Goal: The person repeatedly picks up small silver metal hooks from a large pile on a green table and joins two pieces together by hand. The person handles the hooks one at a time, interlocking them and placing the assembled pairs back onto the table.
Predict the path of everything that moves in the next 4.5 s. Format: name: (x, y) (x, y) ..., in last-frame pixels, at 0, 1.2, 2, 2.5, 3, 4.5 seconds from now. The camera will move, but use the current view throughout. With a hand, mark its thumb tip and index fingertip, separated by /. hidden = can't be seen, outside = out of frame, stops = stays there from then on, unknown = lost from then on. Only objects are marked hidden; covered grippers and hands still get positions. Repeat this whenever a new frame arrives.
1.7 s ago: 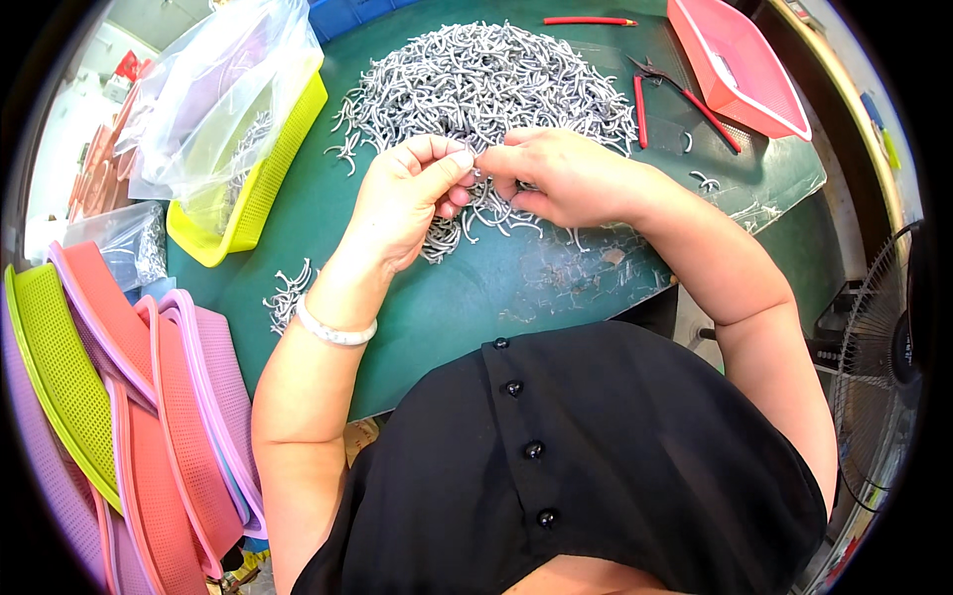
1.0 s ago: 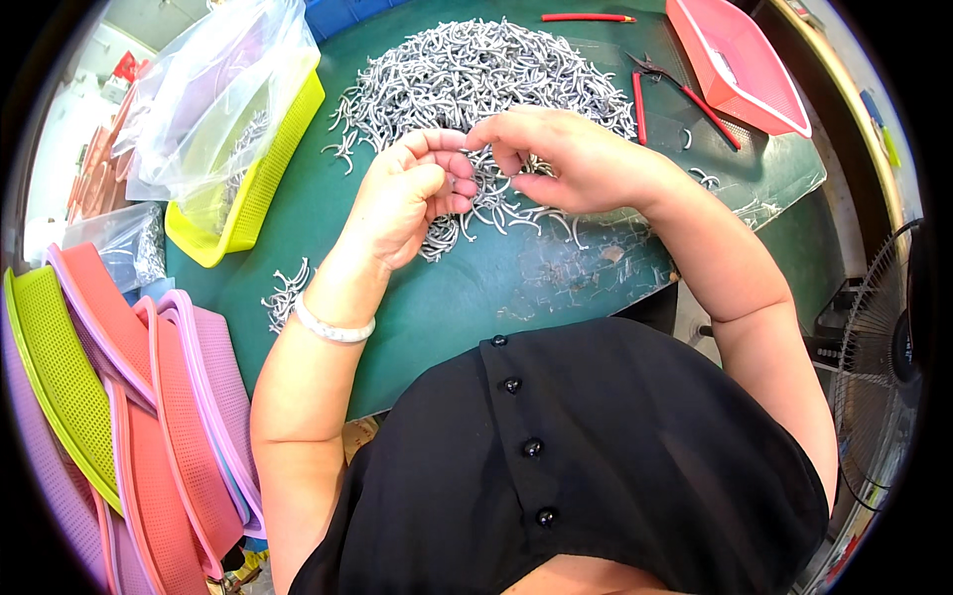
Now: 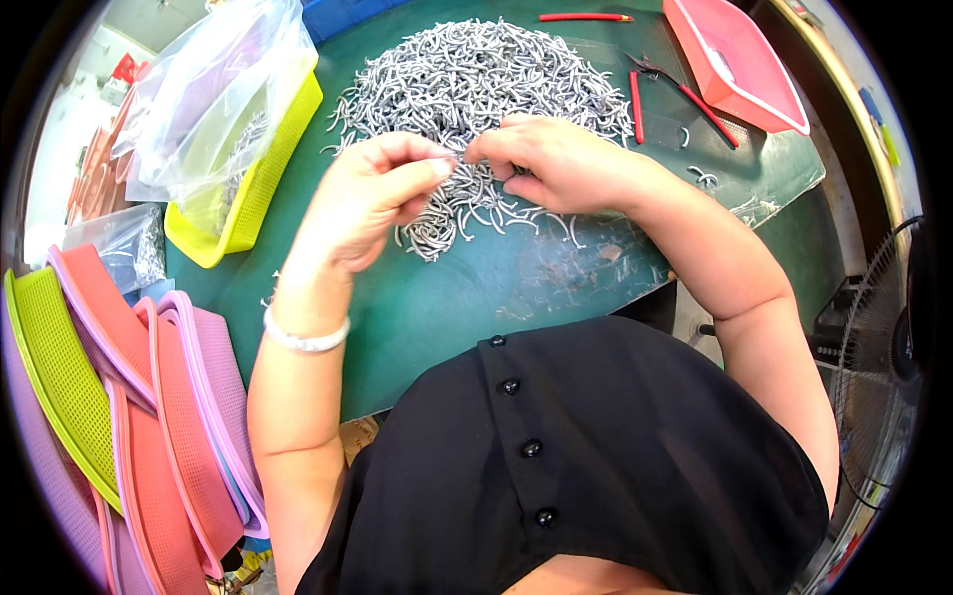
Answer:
small curved silver hook: hidden hidden (447, 142) (428, 190) hidden hidden
left hand: (441, 169)/(445, 165) (479, 153)/(477, 141) (458, 144)/(452, 132) (433, 147)/(437, 140) (498, 193)/(489, 184) (422, 151)/(425, 141)
right hand: (515, 183)/(477, 160) (512, 143)/(480, 104) (518, 198)/(481, 174) (517, 188)/(482, 167) (510, 171)/(478, 136) (523, 152)/(478, 110)

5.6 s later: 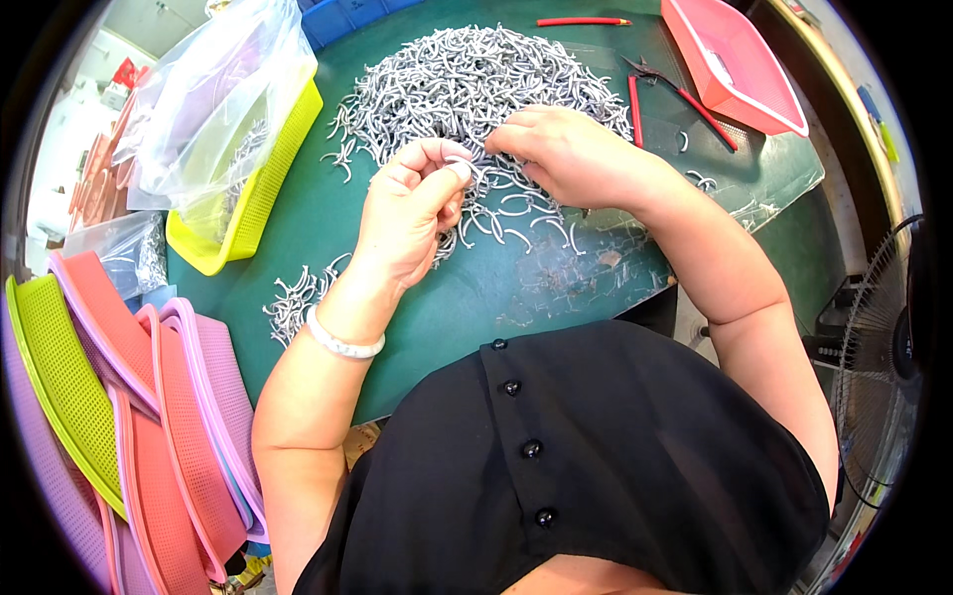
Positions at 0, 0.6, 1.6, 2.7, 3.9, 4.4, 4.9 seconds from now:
bunch of small silver hooks: hidden (446, 200) hidden hidden hidden (455, 204) (473, 215)
left hand: (464, 168)/(466, 155) (458, 163)/(460, 170) (470, 166)/(473, 160) (475, 162)/(481, 164) (462, 162)/(461, 154) (467, 170)/(473, 166) (494, 180)/(500, 184)
right hand: (529, 163)/(499, 145) (518, 149)/(485, 120) (540, 160)/(501, 136) (516, 161)/(467, 123) (522, 147)/(488, 121) (510, 155)/(478, 111) (506, 163)/(470, 121)

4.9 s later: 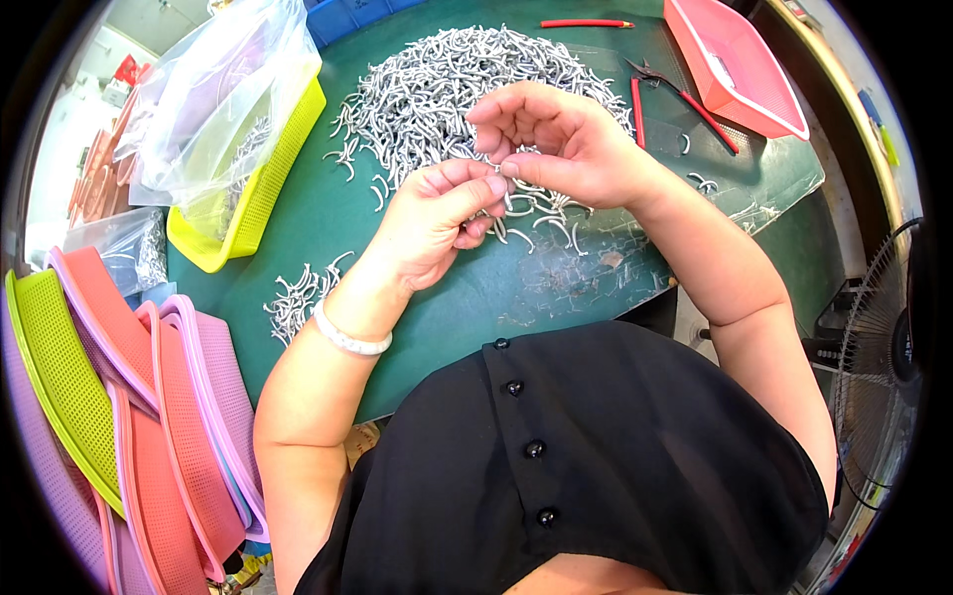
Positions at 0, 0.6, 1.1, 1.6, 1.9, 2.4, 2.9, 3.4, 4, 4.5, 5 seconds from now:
bunch of small silver hooks: (476, 214) (466, 211) (460, 207) (458, 202) (457, 199) (455, 195) (482, 213) (465, 205) (463, 200) stops
small curved silver hook: (497, 170) (493, 189) hidden hidden hidden hidden hidden hidden hidden hidden hidden
left hand: (498, 180)/(503, 184) (486, 174)/(488, 179) (467, 175)/(472, 163) (478, 162)/(473, 156) (471, 162)/(465, 156) (455, 163)/(454, 159) (500, 173)/(504, 173) (483, 166)/(490, 166) (472, 160)/(484, 163) (469, 168)/(474, 164) (481, 164)/(474, 159)
right hand: (510, 163)/(474, 121) (527, 165)/(497, 146) (523, 146)/(483, 112) (515, 167)/(470, 113) (530, 163)/(489, 131) (526, 159)/(498, 143) (509, 157)/(480, 123) (536, 162)/(505, 144) (530, 147)/(493, 119) (526, 137)/(488, 85) (516, 142)/(485, 95)

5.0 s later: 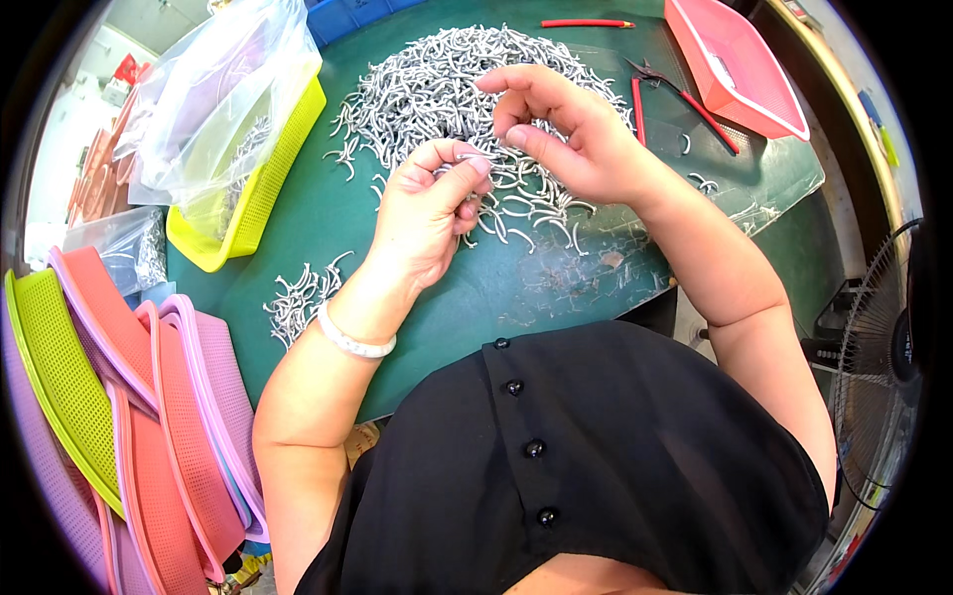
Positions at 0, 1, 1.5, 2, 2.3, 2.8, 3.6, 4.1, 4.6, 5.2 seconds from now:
bunch of small silver hooks: (462, 195) (460, 195) (461, 199) (468, 208) (474, 214) (466, 207) (455, 173) (461, 193) (455, 195) (440, 172)
small curved silver hook: hidden hidden hidden hidden hidden hidden (494, 154) (469, 161) (475, 166) hidden
left hand: (481, 163)/(475, 159) (466, 166)/(462, 163) (472, 164)/(472, 161) (490, 170)/(491, 171) (494, 174)/(495, 177) (482, 166)/(486, 175) (490, 164)/(482, 160) (473, 161)/(467, 153) (464, 163)/(457, 154) (484, 167)/(477, 152)
right hand: (517, 142)/(486, 94) (545, 150)/(504, 132) (534, 142)/(496, 108) (517, 158)/(478, 119) (521, 147)/(483, 97) (520, 135)/(489, 89) (511, 145)/(483, 99) (535, 155)/(503, 127) (534, 146)/(508, 128) (510, 149)/(489, 118)

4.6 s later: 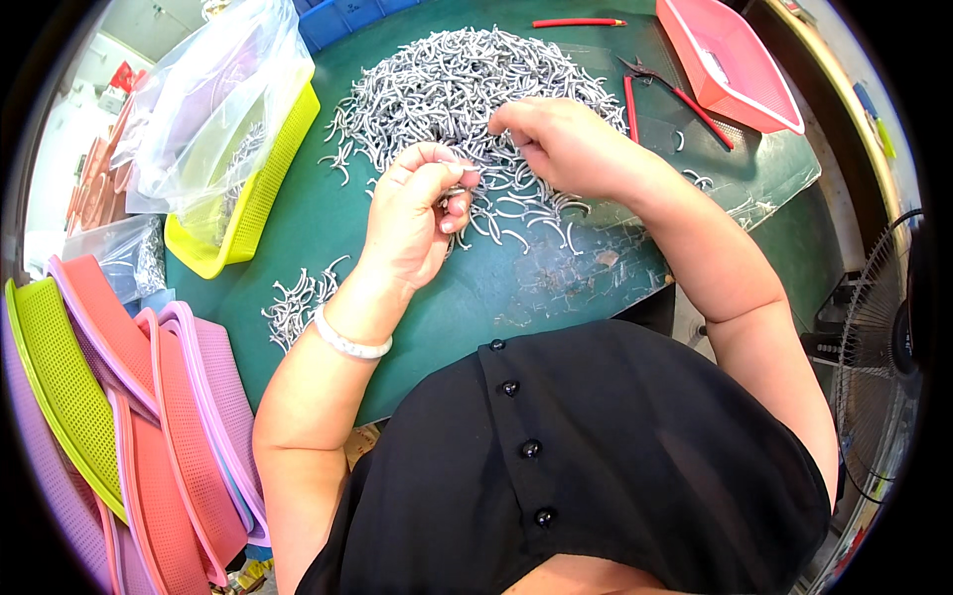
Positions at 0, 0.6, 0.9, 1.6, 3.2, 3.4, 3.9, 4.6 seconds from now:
bunch of small silver hooks: (448, 198) (433, 175) (436, 180) (410, 176) hidden hidden hidden hidden
small curved silver hook: hidden hidden hidden hidden hidden hidden (481, 143) (449, 136)
left hand: (456, 166)/(450, 157) (477, 169)/(470, 155) (483, 169)/(472, 154) (450, 153)/(446, 154) (189, 42)/(187, 31) (339, 73)/(338, 58) (485, 160)/(477, 142) (457, 141)/(455, 128)
right hand: (527, 147)/(501, 130) (502, 150)/(480, 120) (504, 159)/(471, 122) (516, 149)/(476, 111) (514, 138)/(486, 101) (513, 137)/(486, 89) (509, 135)/(486, 90) (509, 135)/(483, 78)

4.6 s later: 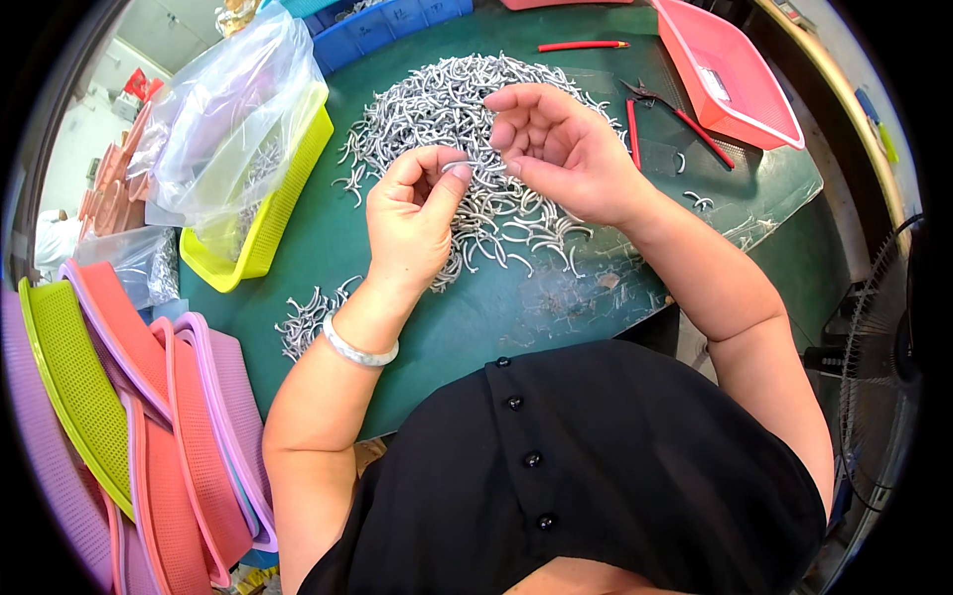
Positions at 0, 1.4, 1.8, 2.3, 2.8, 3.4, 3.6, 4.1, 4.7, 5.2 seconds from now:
small curved silver hook: hidden hidden hidden hidden hidden hidden hidden (497, 185) (493, 169) (477, 172)
left hand: (464, 169)/(462, 156) (461, 178)/(465, 166) (466, 182)/(468, 169) (488, 191)/(486, 173) (494, 186)/(498, 195) (469, 187)/(475, 174) (469, 184)/(473, 173) (480, 180)/(495, 192) (489, 183)/(501, 190) (470, 176)/(487, 182)
right hand: (514, 163)/(489, 108) (538, 178)/(513, 162) (535, 174)/(512, 158) (509, 185)/(482, 139) (505, 173)/(480, 123) (527, 179)/(488, 141) (524, 178)/(489, 137) (506, 172)/(482, 107) (507, 152)/(486, 90) (523, 187)/(481, 157)

